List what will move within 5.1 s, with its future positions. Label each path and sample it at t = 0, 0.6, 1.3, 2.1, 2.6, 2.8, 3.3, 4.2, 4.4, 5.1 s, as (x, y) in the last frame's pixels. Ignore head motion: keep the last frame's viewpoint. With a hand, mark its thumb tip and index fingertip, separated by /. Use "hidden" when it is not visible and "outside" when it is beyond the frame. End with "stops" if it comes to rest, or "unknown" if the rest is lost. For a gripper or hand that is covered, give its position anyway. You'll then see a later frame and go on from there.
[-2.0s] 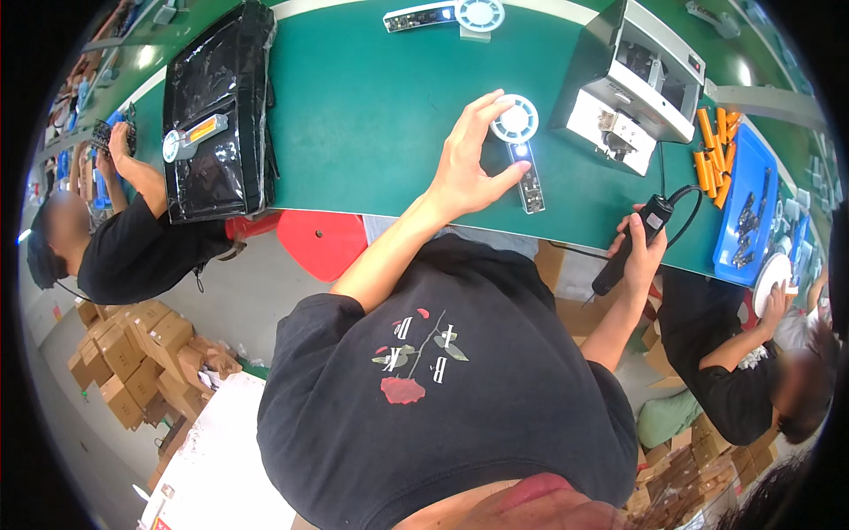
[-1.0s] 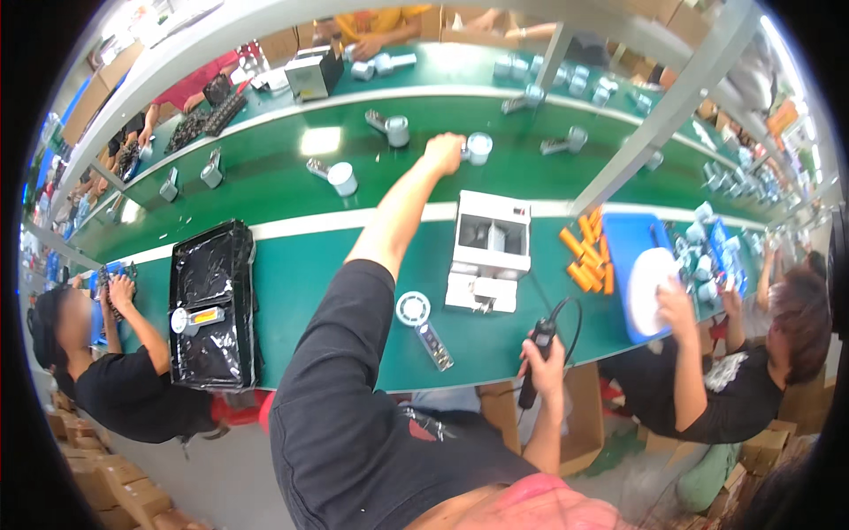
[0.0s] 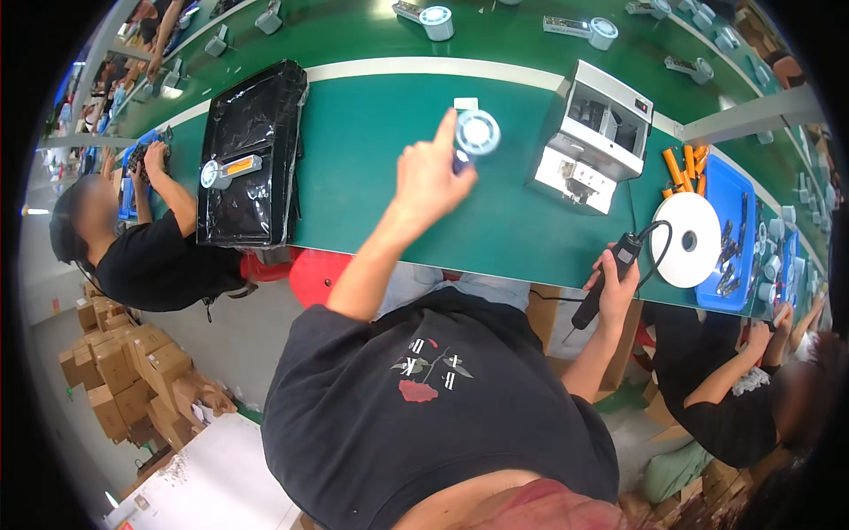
light blue handheld fan: (467, 150) (446, 93) (444, 90) (443, 93) (444, 100) stops
light blue handheld fan: (424, 19) (424, 19) (424, 19) (424, 19) (424, 19) (444, 9) (352, 60) (464, 191) (462, 190) (482, 218)
left hand: (468, 164)/(450, 112) (446, 97)/(451, 82) (439, 112)/(449, 79) (440, 113)/(445, 83) (477, 33)/(460, 4) (494, 28)/(467, 9) (445, 100)/(435, 68) (466, 201)/(494, 148) (495, 207)/(487, 148) (512, 239)/(507, 184)
right hand: (607, 251)/(609, 245) (612, 247)/(612, 243) (613, 246)/(613, 243) (610, 248)/(612, 245) (610, 248)/(612, 245) (609, 246)/(611, 243) (613, 247)/(613, 244) (613, 252)/(613, 247) (613, 251)/(614, 247) (635, 249)/(635, 245)

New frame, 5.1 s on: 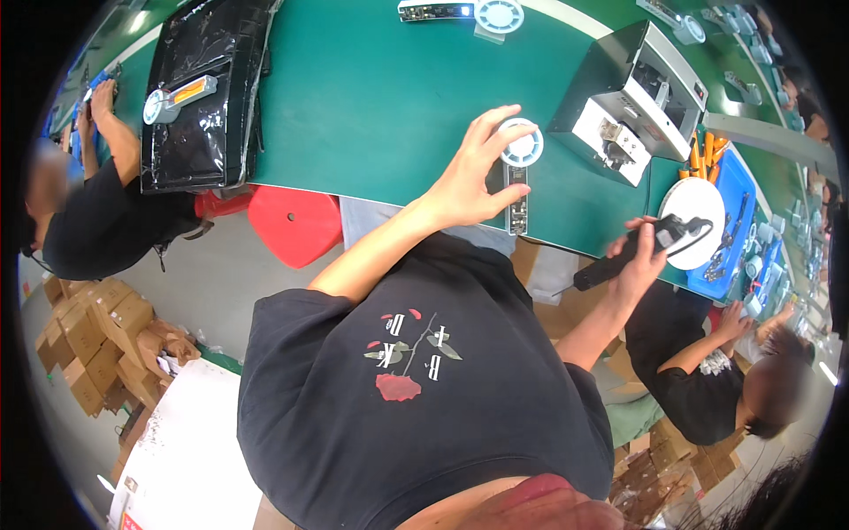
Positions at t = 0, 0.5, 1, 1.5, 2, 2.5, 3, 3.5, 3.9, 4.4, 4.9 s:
black electric screwdriver: (631, 252) (733, 207) (686, 220) (650, 192) (645, 192) (639, 198) (725, 188) (648, 279) (630, 272) (610, 283) (608, 278)
light blue handheld fan: (517, 171) (518, 172) (510, 174) (506, 174) (506, 174) (506, 176) (498, 158) stops
left hand: (525, 190)/(534, 128) (525, 184)/(532, 129) (530, 184)/(536, 128) (529, 184)/(536, 133) (529, 184)/(537, 134) (527, 184)/(535, 134) (529, 166)/(509, 107) (527, 167)/(515, 110) (528, 167)/(517, 111) (528, 168)/(515, 107) (528, 167)/(511, 103)
right hand: (650, 225)/(649, 220) (787, 195)/(770, 185) (736, 196)/(738, 179) (676, 148)/(695, 136) (665, 146)/(690, 134) (652, 173)/(697, 150) (769, 150)/(775, 153) (687, 271)/(724, 257) (658, 257)/(705, 251) (616, 280)/(674, 265) (606, 287)/(677, 239)

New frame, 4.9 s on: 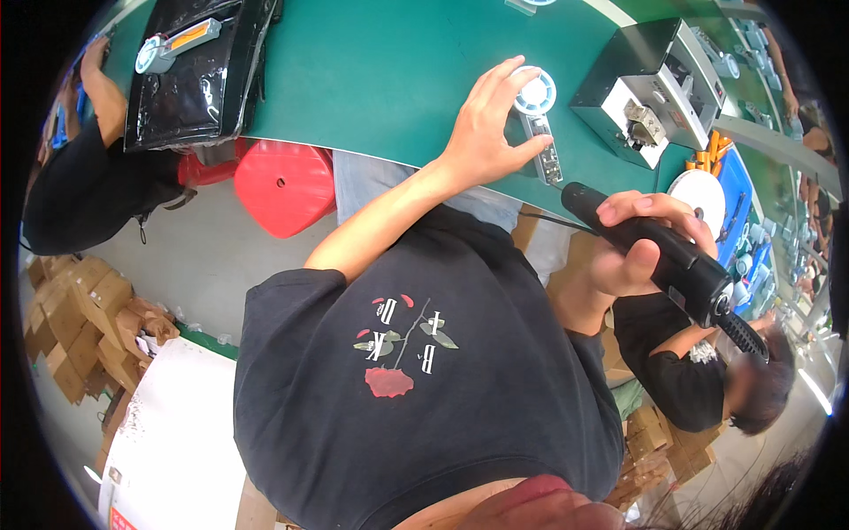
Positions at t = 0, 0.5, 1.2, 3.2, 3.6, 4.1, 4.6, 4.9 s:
black electric screwdriver: (647, 249) (705, 234) (752, 204) (637, 256) (632, 260) (621, 267) (747, 192) (714, 204)
left hand: (547, 139)/(539, 73) (537, 145)/(538, 75) (523, 136)/(535, 76) (536, 142)/(535, 72) (537, 143)/(537, 73) (536, 144)/(536, 73) (534, 149)/(532, 72) (534, 151)/(533, 75)
right hand: (650, 257)/(708, 218) (713, 260)/(751, 186) (767, 168)/(784, 179) (647, 229)/(702, 238) (633, 230)/(686, 245) (615, 245)/(673, 253) (775, 163)/(784, 181) (742, 166)/(760, 177)

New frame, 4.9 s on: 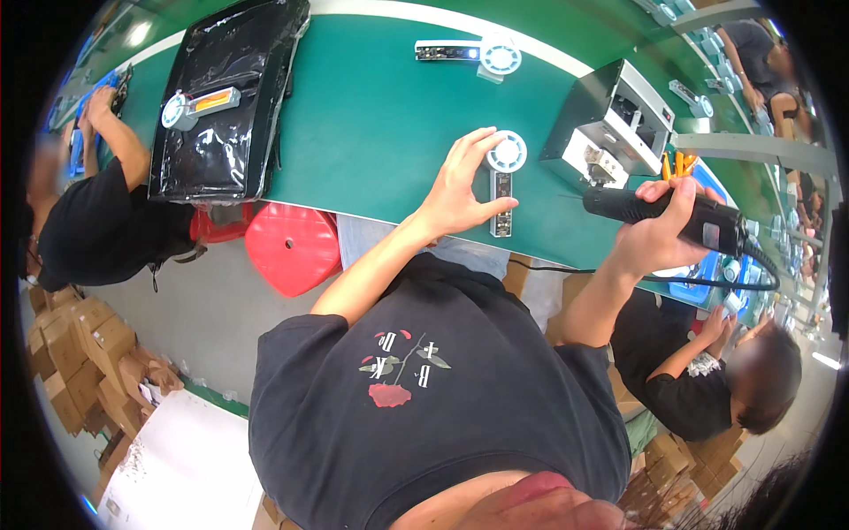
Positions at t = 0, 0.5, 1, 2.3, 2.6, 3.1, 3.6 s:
black electric screwdriver: (666, 216) (605, 169) (594, 168) (633, 222) (584, 260) (581, 257) (579, 253)
light blue handheld fan: (503, 179) (506, 178) hidden (504, 178) (501, 178) (532, 54) outside
right hand: (685, 176)/(705, 180) (590, 121)/(636, 117) (573, 122)/(625, 116) (618, 203)/(642, 172) (582, 228)/(583, 222) (582, 226)/(584, 223) (580, 221)/(582, 217)

